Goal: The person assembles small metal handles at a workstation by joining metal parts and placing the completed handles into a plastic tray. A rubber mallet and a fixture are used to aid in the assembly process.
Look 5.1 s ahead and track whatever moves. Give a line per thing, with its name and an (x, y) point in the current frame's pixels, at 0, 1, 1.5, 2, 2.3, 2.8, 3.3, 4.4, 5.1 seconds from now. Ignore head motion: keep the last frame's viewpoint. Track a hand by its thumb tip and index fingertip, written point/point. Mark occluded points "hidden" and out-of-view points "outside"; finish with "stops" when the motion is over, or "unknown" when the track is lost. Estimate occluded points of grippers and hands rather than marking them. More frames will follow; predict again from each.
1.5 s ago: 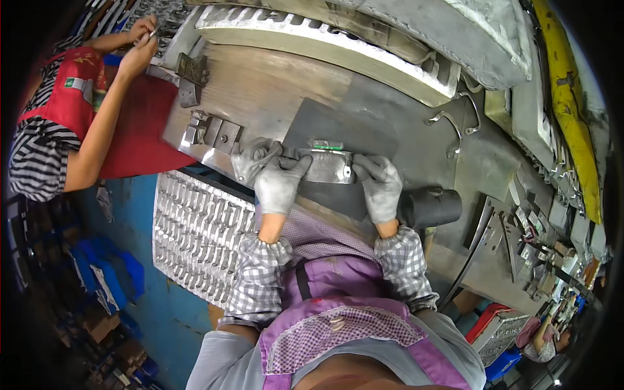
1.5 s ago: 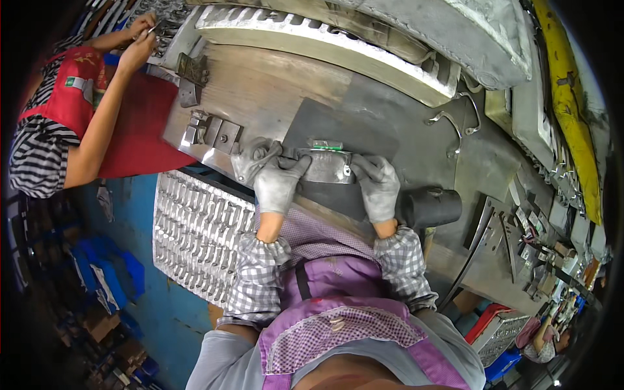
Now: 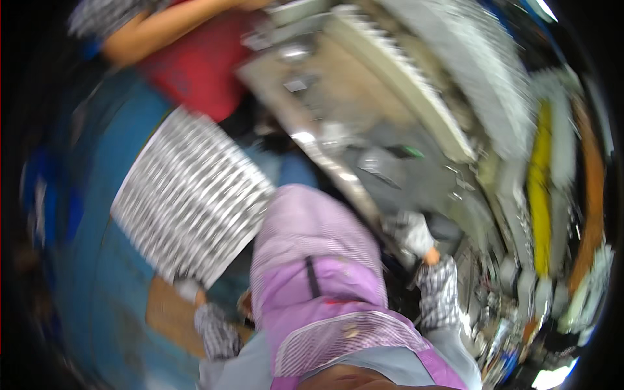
black rubber mallet: (444, 230) (444, 230) (444, 230) (444, 230) (444, 230) (444, 230) (465, 189) (462, 205) (462, 205)
curved metal handle: hidden (456, 170) (441, 187) (410, 141) (410, 141) (410, 176) (440, 115) (413, 147) (401, 147)
left hand: (183, 273)/(179, 269) (442, 195)/(443, 179) (412, 199)/(416, 190) (371, 151)/(364, 145) (373, 152)/(359, 149) (381, 166)/(370, 162) (406, 118)/(407, 112) (368, 141)/(356, 137) (374, 159)/(358, 148)
right hand: (396, 223)/(399, 218) (447, 173)/(452, 176) (440, 198)/(441, 190) (403, 164)/(407, 155) (402, 167)/(406, 160) (398, 184)/(409, 172) (457, 213)/(449, 213) (392, 171)/(396, 162) (399, 176)/(406, 168)

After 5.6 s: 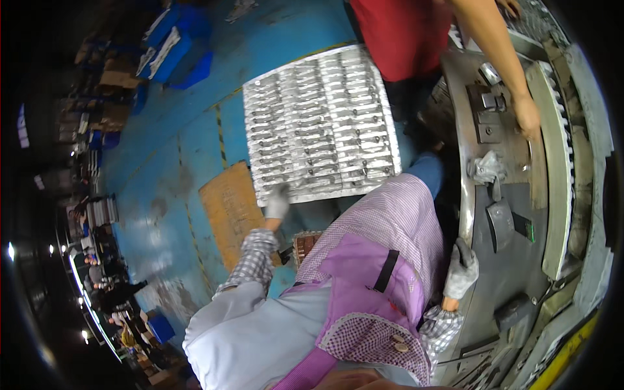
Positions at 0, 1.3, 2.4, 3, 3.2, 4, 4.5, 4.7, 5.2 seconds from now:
black rubber mallet: (514, 311) (514, 311) (500, 292) hidden (482, 322) (491, 311) stops
curved metal handle: hidden (536, 147) (528, 170) (484, 226) (472, 220) (512, 204) (512, 207) (508, 203) (373, 198)
left hand: (290, 193)/(292, 186) (510, 188)/(514, 184) (526, 167)/(518, 149) (469, 214)/(473, 209) (463, 220)/(466, 215) (491, 189)/(487, 182) (495, 196)/(487, 185) (490, 195)/(482, 182) (365, 199)/(362, 189)
right hand: (456, 249)/(459, 240) (533, 279)/(534, 278) (477, 305)/(490, 312) (507, 326)/(515, 323) (490, 329)/(497, 326) (509, 222)/(516, 216) (504, 230)/(513, 229) (499, 227)/(510, 224) (421, 236)/(420, 225)

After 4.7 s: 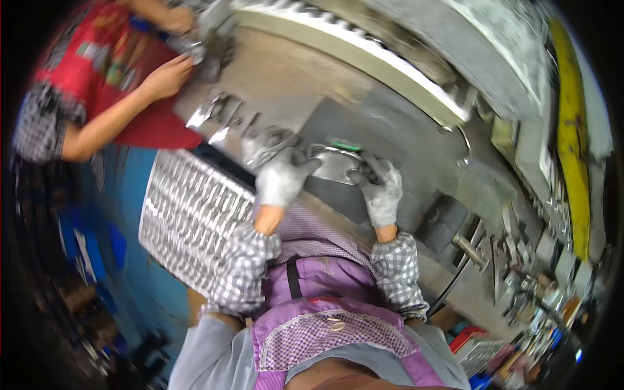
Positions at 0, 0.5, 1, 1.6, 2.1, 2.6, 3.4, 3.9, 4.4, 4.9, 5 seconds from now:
white foam tray full of handles: (195, 219) (195, 219) (201, 240) (206, 222) (199, 249) (226, 338) (231, 334) (234, 322) (238, 339) (223, 341) (225, 339)
curved metal handle: (336, 151) (250, 255) hidden hidden hidden hidden hidden hidden hidden hidden hidden
left hand: (317, 163)/(300, 161) (249, 258)/(242, 252) (215, 289)/(213, 292) (196, 283)/(210, 284) (198, 310)/(203, 307) (263, 372)/(258, 368) (280, 359)/(275, 350) (288, 335)/(281, 329) (269, 347)/(263, 346) (236, 318)/(237, 314) (243, 303)/(248, 299)
right hand: (357, 175)/(365, 161) (297, 254)/(284, 251) (255, 219)/(251, 202) (270, 201)/(271, 203) (273, 214)/(266, 211) (234, 281)/(228, 279) (232, 298)/(226, 293) (286, 202)/(278, 197) (267, 177)/(258, 175) (255, 209)/(250, 201) (254, 196)/(250, 187)

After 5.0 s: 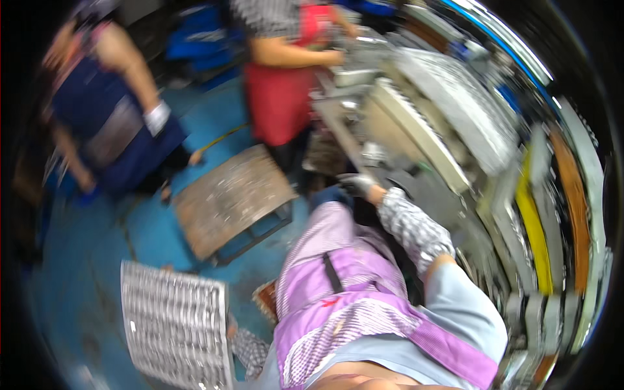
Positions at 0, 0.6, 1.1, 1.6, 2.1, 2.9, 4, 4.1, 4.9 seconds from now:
partly filled white foam tray: (458, 107) (458, 107) (475, 104) (478, 116) (475, 121) (485, 126) (477, 129) (475, 130) (463, 154)
left hand: (232, 296)/(242, 293) (257, 188)/(260, 194) (408, 159)/(410, 155) (420, 63)/(413, 64) (444, 74)/(436, 83) (460, 68)/(453, 63) (435, 68)/(443, 79) (439, 79)/(439, 84) (461, 151)/(452, 148)
right hand: (343, 184)/(337, 181) (472, 177)/(474, 170) (489, 166)/(494, 149) (517, 180)/(522, 175) (512, 199)/(504, 197) (523, 208)/(516, 203) (518, 205)/(507, 202) stops

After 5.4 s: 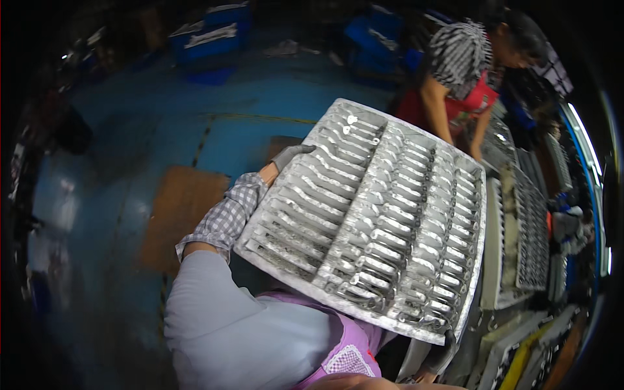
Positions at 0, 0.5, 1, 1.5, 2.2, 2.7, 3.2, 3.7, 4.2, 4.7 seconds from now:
partly filled white foam tray: (375, 214) (208, 176) (232, 174) (238, 186) (247, 175) stops
curved metal handle: hidden hidden hidden hidden hidden hidden (364, 166) (397, 236) (378, 262) (378, 262)
curved metal handle: hidden hidden hidden hidden hidden hidden (358, 180) (388, 220) (380, 222) (372, 223)
curved metal handle: hidden hidden hidden hidden hidden hidden hidden (380, 237) (382, 219) (332, 235)
left hand: (310, 149)/(317, 158) (160, 159)/(167, 164) (192, 154)/(194, 160) (198, 166)/(193, 164) (227, 152)/(223, 152) (246, 138)/(246, 141) (353, 168)/(356, 170) (371, 226)/(380, 230) (382, 212)/(383, 217) (322, 233)/(342, 228)
right hand: (448, 333)/(447, 322) (255, 188)/(264, 183) (272, 193)/(282, 191) (275, 218)/(283, 218) (270, 210)/(271, 206) (297, 222)/(302, 221) (391, 196)/(380, 200) (382, 237)/(383, 241) (375, 234)/(382, 229) (345, 232)/(345, 233)

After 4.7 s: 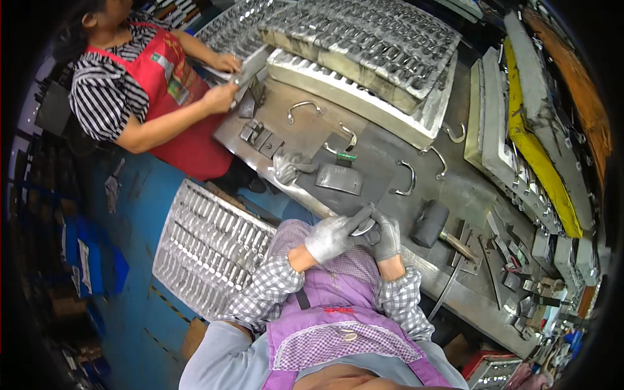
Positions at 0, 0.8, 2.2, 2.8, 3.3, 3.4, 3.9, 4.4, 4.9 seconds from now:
curved metal handle: (365, 229) (338, 175) (273, 224) (163, 281) hidden hidden hidden hidden hidden
curved metal handle: hidden hidden hidden hidden hidden (234, 241) (343, 179) (351, 175) (351, 174)
left hand: (355, 238)/(363, 213) (325, 179)/(316, 176) (277, 232)/(280, 232) (162, 278)/(160, 279) (196, 275)/(195, 272) (229, 248)/(228, 240) (332, 185)/(326, 181) (338, 183)/(325, 185) (334, 182)/(320, 185)
right hand: (370, 210)/(367, 207) (357, 182)/(359, 172) (364, 207)/(378, 189) (378, 213)/(394, 184) (349, 216)/(355, 193) (317, 224)/(320, 208) (353, 188)/(356, 182) (369, 191)/(372, 183) (367, 191)/(372, 177)

